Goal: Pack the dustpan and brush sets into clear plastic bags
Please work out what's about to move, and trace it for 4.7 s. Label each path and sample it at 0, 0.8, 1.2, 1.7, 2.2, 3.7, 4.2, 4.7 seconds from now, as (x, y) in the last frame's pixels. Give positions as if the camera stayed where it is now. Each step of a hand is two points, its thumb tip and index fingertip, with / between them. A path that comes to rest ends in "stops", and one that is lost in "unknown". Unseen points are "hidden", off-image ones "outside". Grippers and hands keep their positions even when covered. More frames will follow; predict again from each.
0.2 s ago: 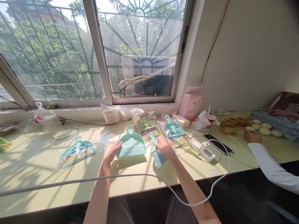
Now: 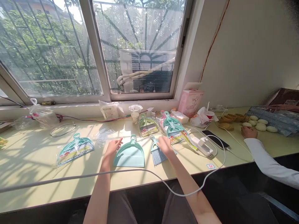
teal dustpan: (129, 155) (133, 144) (132, 145) (134, 145) (135, 139) (140, 137) (136, 145) (135, 147)
teal hand brush: (157, 152) (135, 142) (132, 143) (134, 143) (136, 140) (140, 136) (136, 145) (135, 146)
yellow printed label card: (189, 141) (189, 141) (189, 141) (189, 141) (187, 137) (143, 140) (141, 145) (140, 146)
clear plastic bag: (104, 135) (104, 135) (104, 135) (104, 135) (104, 135) (104, 135) (108, 140) (114, 141)
left hand: (124, 136)/(121, 143) (128, 137)/(127, 134) (132, 137)/(132, 135) (132, 138)/(132, 138) (135, 142)/(133, 138) (129, 135)/(125, 130) (122, 142)/(120, 140) (121, 141)/(123, 139)
right hand: (154, 141)/(159, 142) (137, 135)/(139, 136) (135, 133)/(136, 133) (134, 134)/(133, 134) (189, 141)/(185, 139) (142, 139)/(145, 139) (141, 146)/(143, 143) (140, 147)/(143, 144)

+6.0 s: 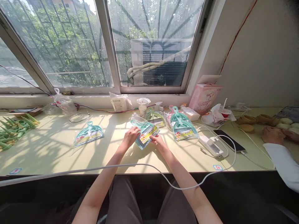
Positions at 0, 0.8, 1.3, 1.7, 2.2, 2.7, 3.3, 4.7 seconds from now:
teal dustpan: (145, 132) (150, 125) (148, 125) (147, 125) (148, 126) (150, 127) stops
teal hand brush: (145, 131) (150, 125) (148, 124) (147, 125) (148, 125) (150, 127) stops
clear plastic bag: (139, 124) (150, 124) (149, 125) (148, 125) (150, 126) (151, 127) stops
left hand: (137, 133)/(140, 133) (147, 130)/(148, 127) (143, 134)/(129, 124) (143, 135)/(132, 124) (144, 136)/(135, 124) (149, 135)/(137, 125) (150, 136)/(139, 127) (149, 132)/(142, 129)
right hand: (147, 135)/(149, 134) (152, 132)/(154, 130) (151, 132)/(152, 130) (154, 128)/(152, 129) (154, 130)/(154, 130) (153, 132)/(155, 131) (155, 128)/(155, 128) (154, 131)/(156, 129)

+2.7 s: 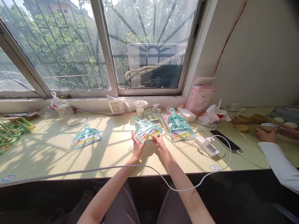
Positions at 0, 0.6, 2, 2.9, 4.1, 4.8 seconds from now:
left hand: (146, 138)/(135, 128) (147, 138)/(137, 129) (146, 134)/(139, 131) (137, 134)/(135, 131) (145, 136)/(139, 130) (147, 137)/(136, 132)

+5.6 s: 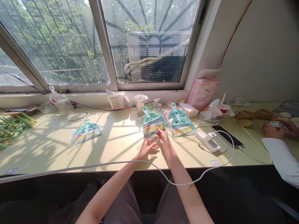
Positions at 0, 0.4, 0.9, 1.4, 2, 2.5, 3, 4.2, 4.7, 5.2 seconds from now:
teal dustpan: (153, 122) (149, 123) (149, 122) (149, 123) (150, 124) (138, 125) (145, 127) (136, 125) (80, 134) (87, 129)
teal hand brush: (153, 121) (149, 122) (149, 121) (149, 123) (150, 123) (138, 124) (145, 126) (136, 124) (80, 133) (87, 128)
yellow printed label card: (155, 128) (153, 129) (152, 128) (151, 129) (151, 130) (139, 128) (145, 131) (136, 131) (79, 139) (88, 132)
clear plastic bag: (154, 124) (150, 124) (150, 124) (150, 126) (151, 126) (138, 126) (145, 129) (136, 127) (80, 135) (88, 130)
left hand: (156, 142)/(151, 129) (148, 127)/(145, 123) (150, 132)/(148, 129) (150, 132)/(147, 127) (151, 133)/(149, 129) (136, 129)/(136, 127) (143, 135)/(141, 132) (130, 129)/(127, 129) (73, 139)/(73, 139) (86, 131)/(78, 127)
right hand: (155, 124)/(156, 122) (151, 127)/(154, 126) (152, 127)/(154, 127) (152, 127)/(154, 127) (152, 127)/(154, 128) (155, 128)/(153, 126) (155, 125)/(156, 128) (147, 130)/(149, 128) (144, 132)/(144, 134) (146, 132)/(146, 132)

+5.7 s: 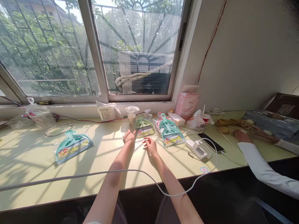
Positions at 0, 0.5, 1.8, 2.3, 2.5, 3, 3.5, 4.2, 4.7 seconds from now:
lime green dustpan: (144, 126) (140, 140) (133, 141) (135, 139) (127, 136) (132, 145) (126, 140) (115, 153) (122, 149)
lime green hand brush: (144, 126) (139, 139) (135, 141) (136, 139) (129, 136) (136, 145) (144, 145) (150, 155) hidden
yellow printed label card: (145, 133) (137, 144) (140, 145) (140, 143) (152, 135) (173, 138) stops
clear plastic bag: (144, 128) (138, 142) (96, 132) stops
left hand: (137, 130)/(134, 131) (130, 139)/(128, 139) (104, 137)/(108, 132) (133, 136)/(133, 136) (123, 134)/(123, 136) (134, 138)/(134, 137) (127, 133)/(127, 137) (120, 143)/(114, 142) (128, 138)/(127, 136)
right hand: (144, 139)/(144, 139) (144, 141)/(142, 140) (142, 142)/(145, 140) (143, 142)/(145, 142) (156, 135)/(153, 138) (140, 141)/(141, 141) (141, 135)/(146, 141) (148, 142)/(156, 144) unknown

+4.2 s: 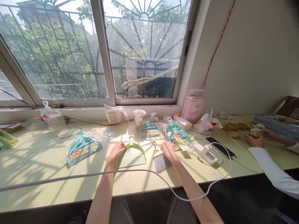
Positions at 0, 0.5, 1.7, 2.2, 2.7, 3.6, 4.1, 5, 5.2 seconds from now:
lime green dustpan: (131, 155) (139, 150) (142, 149) (141, 145) (138, 144) (138, 139) (145, 137) (143, 142) hidden
lime green hand brush: (160, 158) hidden (142, 148) (141, 144) (138, 144) (138, 138) (145, 137) (143, 141) hidden
yellow printed label card: (181, 142) (181, 142) (181, 142) (178, 141) (139, 146) (141, 143) (148, 141) (146, 144) hidden
clear plastic bag: (103, 134) (103, 134) (103, 134) (103, 134) (103, 134) (103, 134) (107, 135) (119, 143) (114, 147)
left hand: (127, 146)/(122, 144) (136, 141)/(135, 138) (140, 145)/(139, 144) (138, 142)/(137, 142) (136, 138)/(138, 140) (137, 144)/(134, 136) (125, 135)/(123, 133) (127, 147)/(129, 144) (121, 145)/(124, 143)

